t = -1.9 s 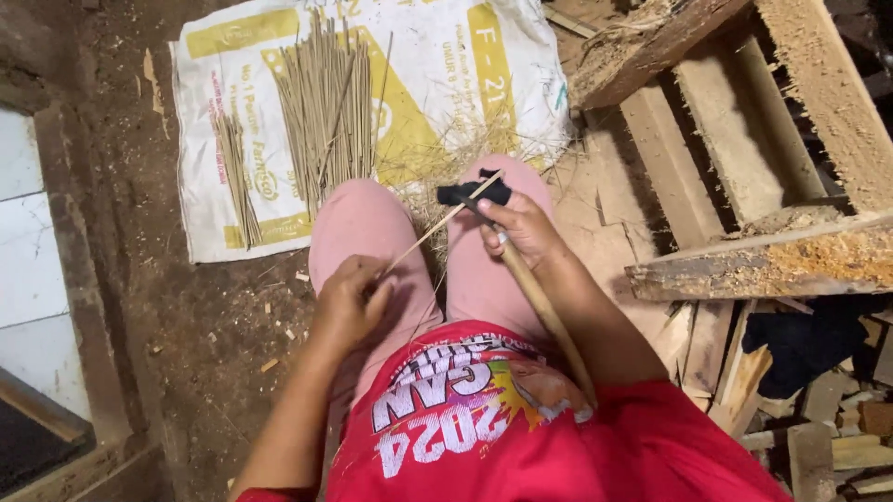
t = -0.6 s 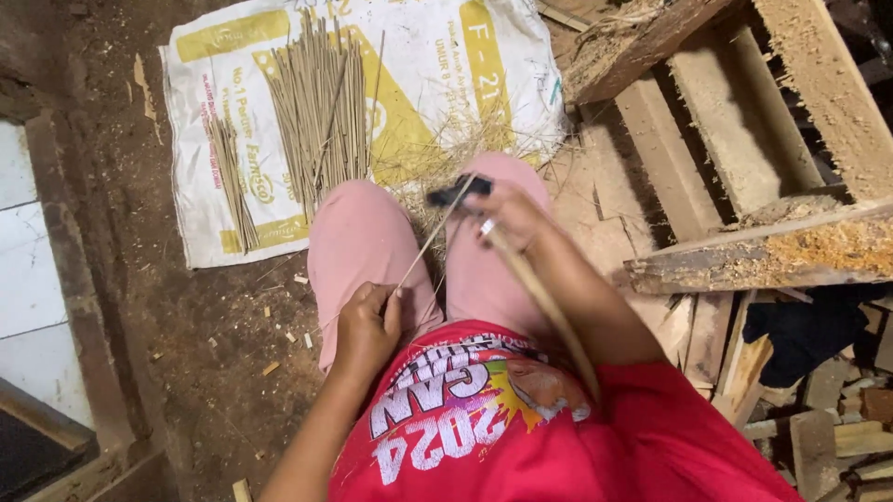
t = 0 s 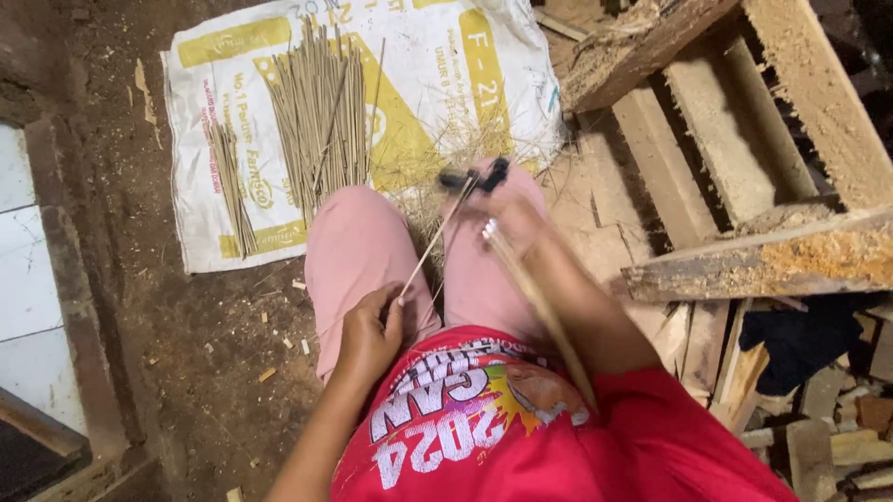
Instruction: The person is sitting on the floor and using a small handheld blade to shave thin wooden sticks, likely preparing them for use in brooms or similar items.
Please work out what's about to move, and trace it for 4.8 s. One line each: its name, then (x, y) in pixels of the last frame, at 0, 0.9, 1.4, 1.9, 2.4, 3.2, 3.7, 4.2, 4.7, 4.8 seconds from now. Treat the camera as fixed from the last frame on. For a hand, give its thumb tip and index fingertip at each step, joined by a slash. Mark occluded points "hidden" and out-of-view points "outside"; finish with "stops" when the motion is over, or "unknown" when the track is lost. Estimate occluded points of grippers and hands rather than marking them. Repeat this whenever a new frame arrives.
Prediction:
knife with long wooden handle: (532, 291) (517, 296) (529, 292) (534, 283) (540, 273) (510, 322) (512, 311) (529, 296) (550, 293) (530, 295)
thin wooden stick: (435, 238) (430, 241) (438, 239) (437, 238) (441, 241) (436, 245) (424, 256) (429, 256) (374, 291) (348, 327)
left hand: (398, 306)/(402, 292) (395, 304)/(406, 298) (398, 308)/(411, 295) (399, 308)/(414, 295) (400, 308)/(414, 292) (393, 310)/(412, 304) (406, 296)/(411, 292) (406, 300)/(408, 298) (374, 298)/(374, 297) (354, 288)/(353, 273)
right hand: (460, 190)/(460, 185) (445, 223)/(449, 218) (459, 202)/(463, 197) (469, 189)/(469, 191) (480, 177)/(479, 162) (437, 256)/(430, 254) (443, 233)/(442, 230) (471, 206)/(474, 207) (505, 186)/(492, 179) (507, 169)/(452, 184)

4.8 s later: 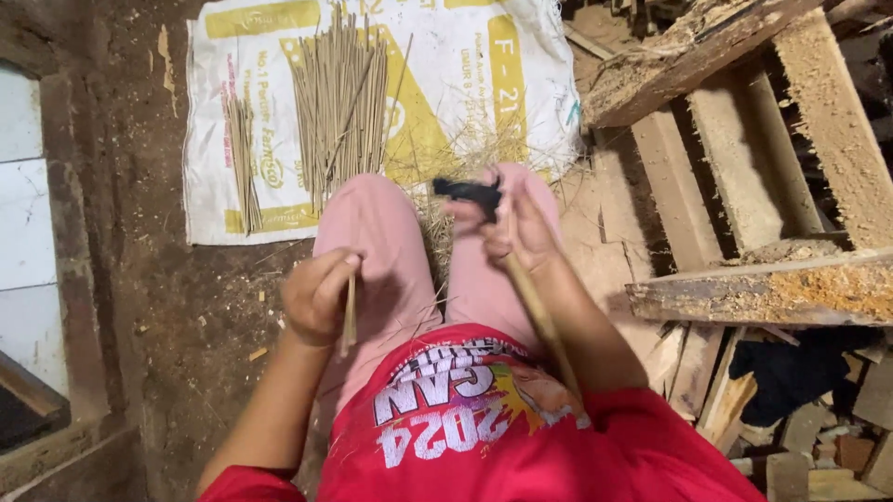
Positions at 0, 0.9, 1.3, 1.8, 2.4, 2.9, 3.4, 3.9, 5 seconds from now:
knife with long wooden handle: (530, 296) (560, 274) (526, 294) (499, 315) (567, 279) (424, 210) (366, 238) (426, 231) (493, 217)
thin wooden stick: (349, 310) (452, 226) (442, 236) (451, 218) (423, 259) (298, 141) (249, 201) hidden hidden
left hand: (358, 271)/(359, 256) (382, 302)/(389, 302) (393, 290)/(397, 290) (401, 278)/(403, 278) (363, 321)/(368, 319) (260, 237)/(259, 232) (275, 248)/(278, 258) (261, 212)/(263, 217) (360, 167)/(364, 162)
right hand: (521, 169)/(464, 179) (529, 162)/(532, 159) (466, 213)/(471, 208) (438, 248)/(435, 239) (539, 175)/(535, 173) (325, 106)/(321, 103) (294, 182)/(302, 183) (360, 170)/(360, 170) (463, 99)/(459, 100)

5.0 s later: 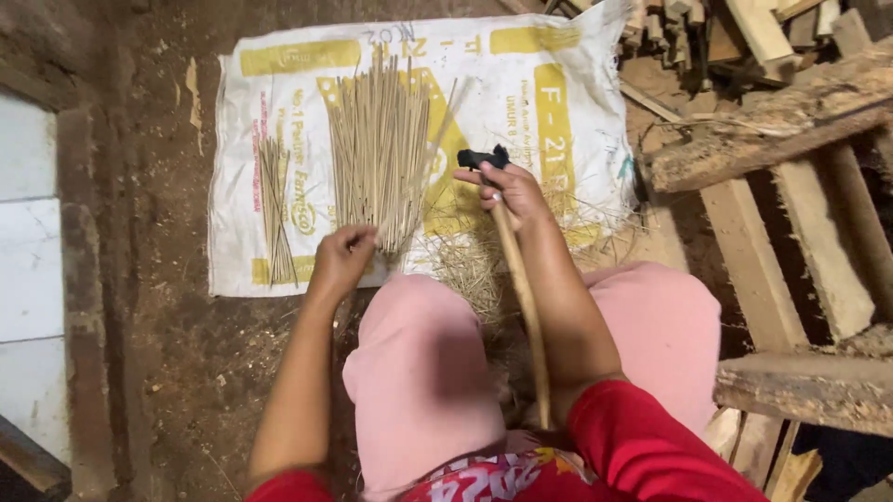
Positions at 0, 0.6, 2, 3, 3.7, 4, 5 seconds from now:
knife with long wooden handle: (523, 290) (554, 366) (550, 393) (560, 400) (515, 398) (563, 366) (572, 383)
thin wooden stick: hidden (451, 284) (295, 360) (428, 287) (476, 271) (456, 303) (468, 310)
left hand: (376, 243)/(379, 234) (432, 344)/(433, 320) (224, 334)/(228, 324) (426, 305)/(429, 299) (423, 353)/(422, 345) (400, 380)/(401, 371) (413, 384)/(419, 372)
right hand: (487, 165)/(481, 164) (484, 239)/(481, 234) (500, 301)/(495, 298) (493, 282)/(479, 256) (444, 323)/(445, 315) (511, 256)/(513, 245) (515, 268)/(513, 262)

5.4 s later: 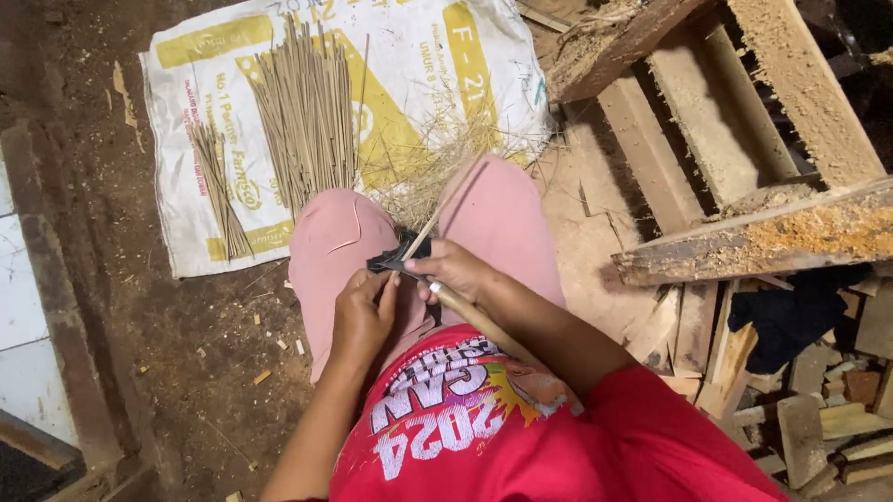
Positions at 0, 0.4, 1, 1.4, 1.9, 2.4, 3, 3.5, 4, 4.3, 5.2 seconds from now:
knife with long wooden handle: (483, 322) (539, 290) (533, 291) (489, 333) (500, 332) (568, 269) (497, 324) (530, 311) (549, 302) (517, 318) (587, 275)
thin wooden stick: (435, 215) (434, 245) (432, 236) (438, 222) (441, 225) (439, 246) (439, 223) (435, 229) (444, 236) (438, 243) (442, 256)
left hand: (396, 282)/(396, 278) (387, 314)/(388, 307) (391, 302)/(392, 295) (403, 293)/(406, 288) (402, 302)/(408, 296) (394, 312)/(402, 309) (403, 292)/(404, 287) (400, 302)/(406, 290) (406, 314)/(416, 307) (406, 312)/(418, 314) (397, 325)/(401, 317)
right hand: (412, 264)/(410, 257) (476, 201)/(472, 195) (455, 213)/(464, 195) (415, 277)/(415, 274) (428, 254)/(435, 273) (540, 144)/(536, 144) (426, 262)/(425, 257) (467, 178)/(466, 179) (484, 207)/(475, 195) (452, 244)/(451, 235) (551, 153)/(545, 138)

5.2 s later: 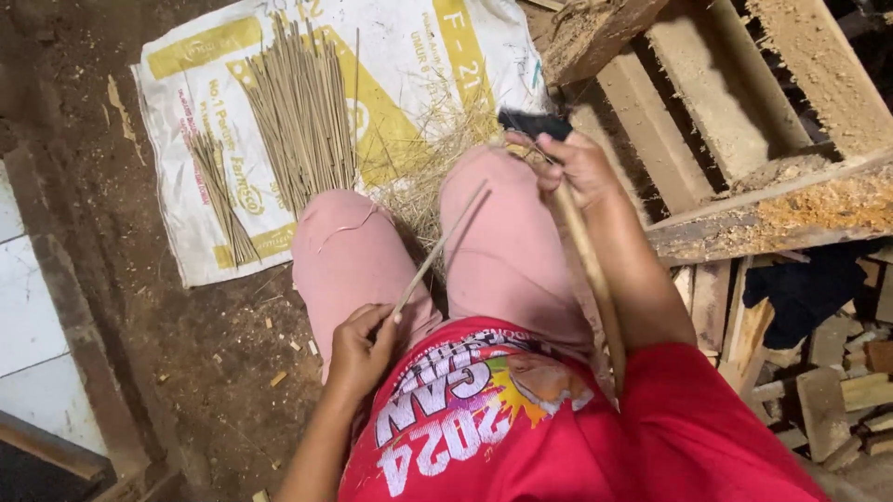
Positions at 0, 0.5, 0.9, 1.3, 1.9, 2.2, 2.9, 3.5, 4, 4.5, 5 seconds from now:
knife with long wooden handle: (587, 257) (533, 291) (506, 319) (582, 258) (574, 263) (524, 290) (501, 326) (510, 322) (498, 319) stops
thin wooden stick: (438, 248) (448, 218) (449, 219) (439, 240) (438, 241) (439, 225) (447, 221) (447, 220) (443, 217) (445, 232) (447, 230)
left hand: (398, 321)/(402, 312) (406, 298)/(407, 289) (411, 292)/(413, 284) (401, 309)/(399, 301) (402, 309)/(402, 295) (402, 300)/(402, 290) (413, 300)/(421, 298) (412, 294)/(416, 287) (405, 288)/(404, 282) (410, 294)/(411, 287) (410, 299)/(410, 292)
right hand: (542, 133)/(535, 118) (458, 222)/(451, 220) (438, 261)/(433, 258) (540, 125)/(538, 126) (528, 144)/(532, 150) (443, 221)/(440, 211) (427, 276)/(426, 270) (429, 260)/(434, 254) (425, 263)/(420, 254) stops

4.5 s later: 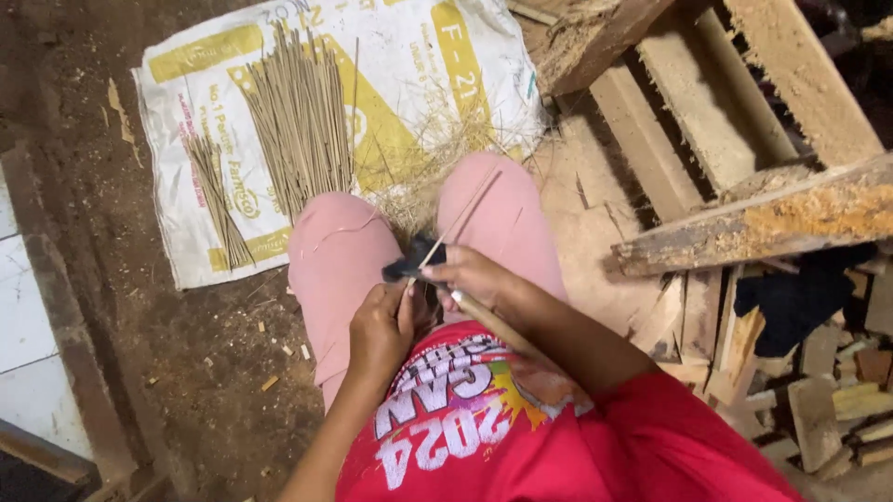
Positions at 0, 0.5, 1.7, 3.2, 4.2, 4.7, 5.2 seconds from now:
knife with long wooden handle: (500, 328) (500, 325) (550, 275) (519, 314) (500, 325) (511, 318) (528, 316)
right hand: (428, 270)/(422, 263) (430, 267)/(426, 257) (473, 181)/(464, 164) (445, 245)/(443, 238) (423, 261)/(426, 265) (433, 244)/(437, 248) (461, 239)/(464, 234)

